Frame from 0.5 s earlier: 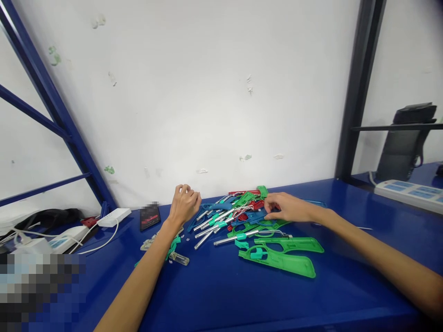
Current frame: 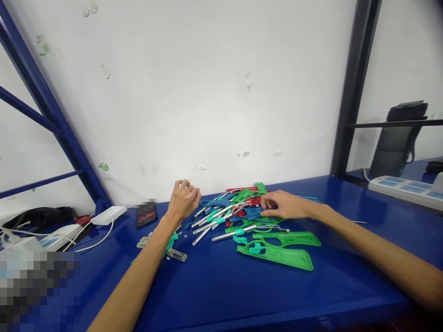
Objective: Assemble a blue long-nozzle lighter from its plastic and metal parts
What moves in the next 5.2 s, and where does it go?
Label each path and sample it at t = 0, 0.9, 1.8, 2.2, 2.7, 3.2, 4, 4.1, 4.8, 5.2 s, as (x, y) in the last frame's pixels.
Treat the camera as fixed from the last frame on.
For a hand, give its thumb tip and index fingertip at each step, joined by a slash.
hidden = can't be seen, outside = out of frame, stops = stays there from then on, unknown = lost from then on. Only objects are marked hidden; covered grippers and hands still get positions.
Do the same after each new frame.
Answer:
blue plastic lighter casing half: (259, 211) (255, 195) (234, 286) (235, 286) (238, 283) (238, 280) (238, 278) (237, 279) (251, 288) (251, 288)
metal nozzle with teal collar and white wires: (216, 221) (216, 221) (216, 221) (220, 220) (218, 212) (198, 225) (185, 267) (187, 268) (211, 267) (222, 274)
left hand: (203, 193)/(203, 184) (204, 194)/(204, 185) (218, 212)/(217, 202) (226, 223)/(225, 213) (227, 213)/(225, 205) (205, 221)/(203, 226) (180, 273)/(181, 270) (182, 274)/(184, 272) (211, 275)/(214, 277) (218, 282)/(228, 280)
right hand: (263, 215)/(260, 208) (258, 189)/(260, 193) (237, 267)/(235, 274) (237, 267)/(233, 274) (239, 264)/(235, 270) (240, 265)/(235, 271) (242, 264)/(232, 254) (244, 263)/(231, 250) (247, 273)/(237, 264) (248, 277)/(248, 281)

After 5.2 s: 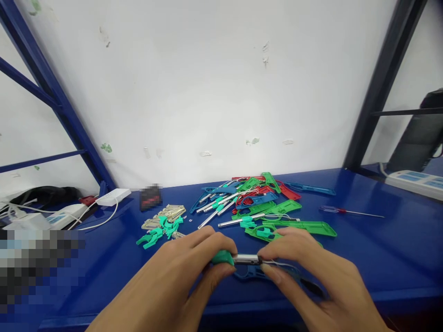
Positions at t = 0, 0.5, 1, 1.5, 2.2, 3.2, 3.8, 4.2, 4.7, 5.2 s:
metal nozzle with teal collar and white wires: (234, 258) (239, 261) (241, 261) (242, 255) (216, 247) (217, 267) (217, 264) stops
left hand: (229, 266)/(239, 264) (235, 267)/(245, 271) (217, 264)/(240, 279) (234, 258)/(244, 272) (209, 242)/(217, 253) (209, 262)/(225, 259) (210, 259)/(219, 266) (208, 261)/(215, 270) (206, 260)/(213, 266) (208, 260)/(215, 264)
right hand: (264, 263)/(264, 267) (276, 260)/(266, 268) (289, 258)/(259, 261) (271, 266)/(259, 260) (236, 251)/(234, 259) (234, 277)/(232, 277) (238, 265)/(234, 272) (239, 268)/(235, 279) (237, 263)/(233, 272) (235, 261)/(233, 268)

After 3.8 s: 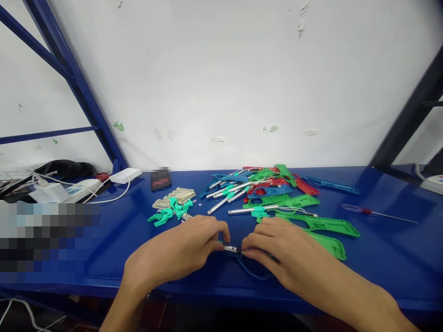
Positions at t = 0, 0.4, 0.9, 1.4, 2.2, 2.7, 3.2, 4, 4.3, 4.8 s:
metal nozzle with teal collar and white wires: (226, 248) (227, 248) (226, 247) (227, 245) (228, 241) (229, 244) (231, 246) (235, 240) stops
left hand: (220, 243)/(229, 250) (217, 244)/(224, 253) (215, 243)/(222, 250) (217, 243)/(225, 248) (214, 240)/(226, 245) (217, 239)/(232, 246) (218, 241)/(231, 252) (221, 236)/(239, 246) (218, 236)/(241, 246) (223, 239)/(240, 251)
right hand: (248, 252)/(243, 257) (248, 254)/(243, 264) (246, 249)/(242, 258) (245, 247)/(242, 254) (247, 245)/(244, 251) (249, 243)/(246, 252) (247, 250)/(247, 256) (255, 244)/(250, 250) (254, 242)/(251, 248) (259, 245)/(255, 254)

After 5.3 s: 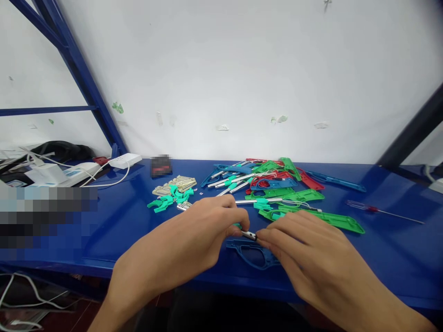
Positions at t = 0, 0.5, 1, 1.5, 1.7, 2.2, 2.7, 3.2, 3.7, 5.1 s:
metal nozzle with teal collar and white wires: (243, 232) (240, 234) (232, 243) (232, 253) (231, 253) (229, 250) (227, 253) (225, 253) (223, 250) (220, 250)
left hand: (222, 230)/(242, 242) (225, 229)/(242, 242) (217, 238)/(231, 245) (214, 249)/(226, 259) (215, 248)/(226, 259) (217, 246)/(224, 256) (214, 249)/(221, 255) (212, 248)/(218, 258) (202, 244)/(215, 254) (207, 252)/(213, 250)
right hand: (278, 240)/(257, 247) (270, 237)/(255, 247) (249, 243)/(245, 253) (255, 250)/(242, 261) (258, 251)/(240, 261) (247, 256)/(239, 258) (244, 260)/(233, 253) (238, 292)/(231, 255) (240, 288)/(226, 259) (241, 284)/(225, 261)

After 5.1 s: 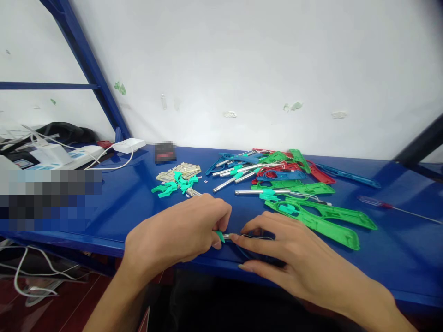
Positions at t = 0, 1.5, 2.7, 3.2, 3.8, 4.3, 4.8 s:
metal nozzle with teal collar and white wires: (224, 237) (231, 236) (233, 235) stops
left hand: (210, 238)/(217, 236) (231, 232)/(230, 240) (231, 229)/(229, 237) (231, 230)/(230, 237) (227, 224)/(239, 235) stops
right hand: (244, 270)/(229, 247) (281, 225)/(268, 218) (297, 241)/(291, 247) (295, 250)/(288, 254) (289, 257)/(277, 254) (287, 251)/(278, 251) (300, 255)/(269, 253)

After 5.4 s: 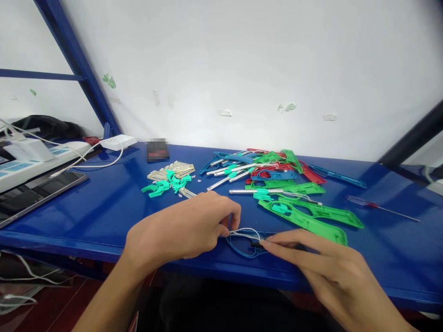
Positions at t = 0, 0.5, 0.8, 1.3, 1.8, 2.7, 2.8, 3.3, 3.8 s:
right hand: (293, 253)/(259, 247) (292, 258)/(261, 248) (294, 270)/(260, 247) (299, 258)/(260, 246) (287, 250)/(269, 233) (278, 251)/(267, 249) stops

